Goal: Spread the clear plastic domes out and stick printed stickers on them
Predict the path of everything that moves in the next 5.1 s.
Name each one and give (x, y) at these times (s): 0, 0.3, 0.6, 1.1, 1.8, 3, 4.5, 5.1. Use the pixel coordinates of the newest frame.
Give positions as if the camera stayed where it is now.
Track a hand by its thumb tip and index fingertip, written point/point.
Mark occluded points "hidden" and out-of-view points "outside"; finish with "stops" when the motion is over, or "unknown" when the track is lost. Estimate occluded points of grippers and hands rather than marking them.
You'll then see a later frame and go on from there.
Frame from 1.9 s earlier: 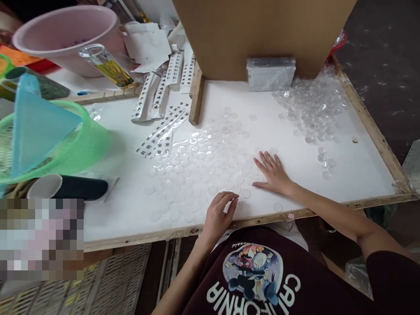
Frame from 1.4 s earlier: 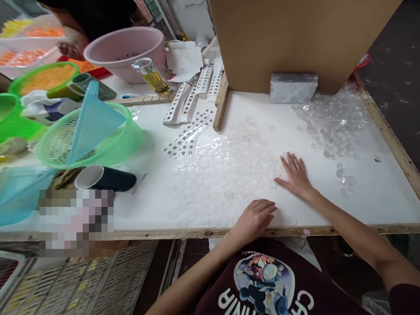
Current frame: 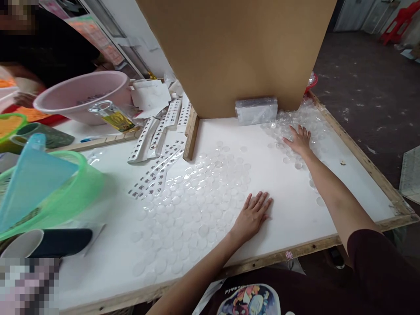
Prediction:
bunch of clear plastic domes: (301, 136) (297, 150) (293, 156) (285, 166) (287, 184) (305, 189) stops
left hand: (267, 215)/(272, 200) (253, 205)/(260, 192) (252, 204)/(260, 191) (251, 205)/(258, 192) (253, 207)/(258, 198) (262, 211)/(266, 209) (259, 201)/(262, 192) (273, 212)/(278, 206)
right hand: (283, 138)/(290, 128) (283, 153)/(285, 143) (275, 154)/(276, 143) (269, 166)/(266, 158) (262, 179)/(259, 183) (264, 163)/(260, 162) (280, 195)/(275, 195) (277, 188)/(274, 184)

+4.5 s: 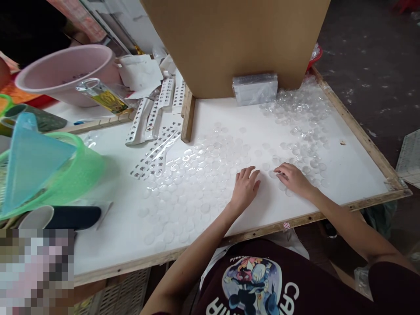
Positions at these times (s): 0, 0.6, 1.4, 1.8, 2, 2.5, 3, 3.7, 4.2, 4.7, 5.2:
left hand: (257, 180)/(261, 172) (271, 189)/(276, 184) (266, 192)/(272, 187) (259, 181)/(266, 179) (255, 182)/(263, 177) (247, 173)/(255, 172) (275, 197)/(283, 187) (255, 190)/(261, 179) (252, 205)/(257, 195) stops
right hand: (278, 174)/(273, 174) (275, 168)/(272, 164) (273, 173)/(270, 168) (278, 174)/(276, 170) (274, 169)/(270, 166) (261, 197)/(259, 194) (282, 170)/(277, 168) (282, 170)/(281, 171) (275, 185)/(271, 188) (280, 193)/(267, 195) (278, 186)/(271, 187)

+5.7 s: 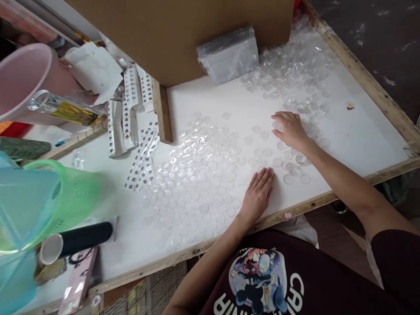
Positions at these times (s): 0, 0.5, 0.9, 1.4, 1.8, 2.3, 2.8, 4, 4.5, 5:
left hand: (270, 187)/(278, 173) (259, 188)/(265, 175) (259, 186)/(264, 176) (257, 185)/(263, 177) (258, 186)/(263, 178) (280, 174)/(284, 164) (268, 185)/(275, 178) (268, 172)/(263, 152) (284, 169)/(281, 147) (281, 170)/(276, 150)
right hand: (274, 128)/(270, 120) (277, 130)/(274, 125) (269, 134)/(270, 129) (268, 130)/(265, 124) (272, 129)/(267, 126) (281, 138)/(280, 140) (278, 149)/(276, 150) (283, 132)/(277, 128) (270, 127)/(264, 124) (279, 123)/(274, 118)

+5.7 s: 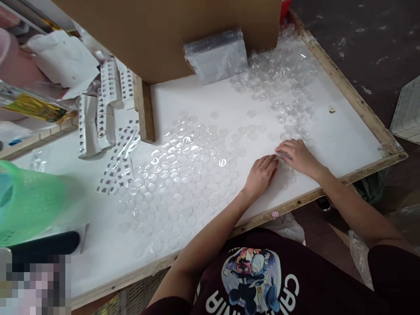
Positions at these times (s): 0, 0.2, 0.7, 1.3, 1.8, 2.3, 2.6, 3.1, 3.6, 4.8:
bunch of clear plastic domes: (289, 162) (289, 162) (289, 162) (289, 162) (289, 162) (289, 162) (289, 162) (289, 162) (288, 170) (285, 173)
left hand: (276, 167)/(279, 162) (270, 172)/(273, 167) (254, 175)/(260, 170) (254, 177)/(256, 160) (271, 173)/(275, 171) (265, 165)/(270, 156) (271, 149)/(277, 140) (265, 151)/(273, 142) (265, 143)/(270, 131) (257, 177)/(263, 169)
right hand: (281, 154)/(275, 155) (281, 153)/(280, 155) (274, 153)/(270, 153) (274, 154)/(270, 154) (280, 144)/(273, 143) (283, 149)/(278, 146) (285, 149)/(280, 144) (280, 150)/(271, 144) (276, 159)/(271, 151) (287, 167)/(284, 166)

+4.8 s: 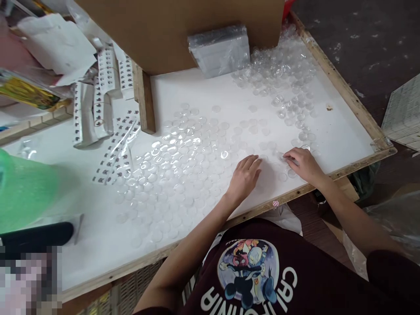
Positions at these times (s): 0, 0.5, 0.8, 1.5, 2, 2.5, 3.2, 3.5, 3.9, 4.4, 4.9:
left hand: (257, 169)/(263, 161) (272, 176)/(272, 179) (255, 182)/(255, 182) (267, 156)/(268, 161) (266, 156)/(268, 154) (262, 171)/(267, 165) (235, 179)/(239, 174) (253, 194)/(259, 189) (266, 191)/(271, 188) (260, 185)/(264, 185) (254, 183)/(258, 183)
right hand: (286, 160)/(282, 159) (284, 154)/(282, 150) (277, 150)/(272, 146) (285, 150)/(282, 146) (283, 152)/(280, 143) (286, 161)/(283, 155) (288, 179)/(285, 174) (283, 181)/(278, 177) (277, 189)/(273, 182) (275, 186)/(276, 185) (272, 192)/(272, 188)

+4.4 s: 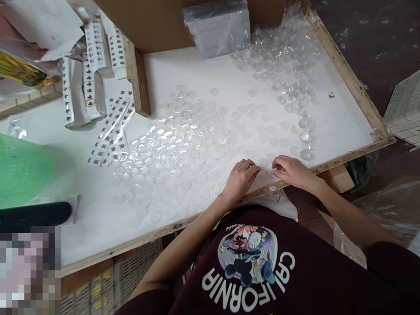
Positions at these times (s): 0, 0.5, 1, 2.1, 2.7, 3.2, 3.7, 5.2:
left hand: (257, 170)/(261, 171) (251, 169)/(254, 170) (249, 170)/(255, 171) (235, 155)/(229, 138) (255, 171)/(260, 160) (267, 169)/(273, 166) (284, 150)/(290, 142) (276, 162)/(279, 158)
right hand: (272, 172)/(273, 172) (269, 179)/(269, 175) (269, 175)/(270, 175) (266, 182)/(267, 177) (261, 181)/(263, 174) (278, 154)/(278, 152) (293, 140)/(293, 139) (284, 128)/(280, 121)

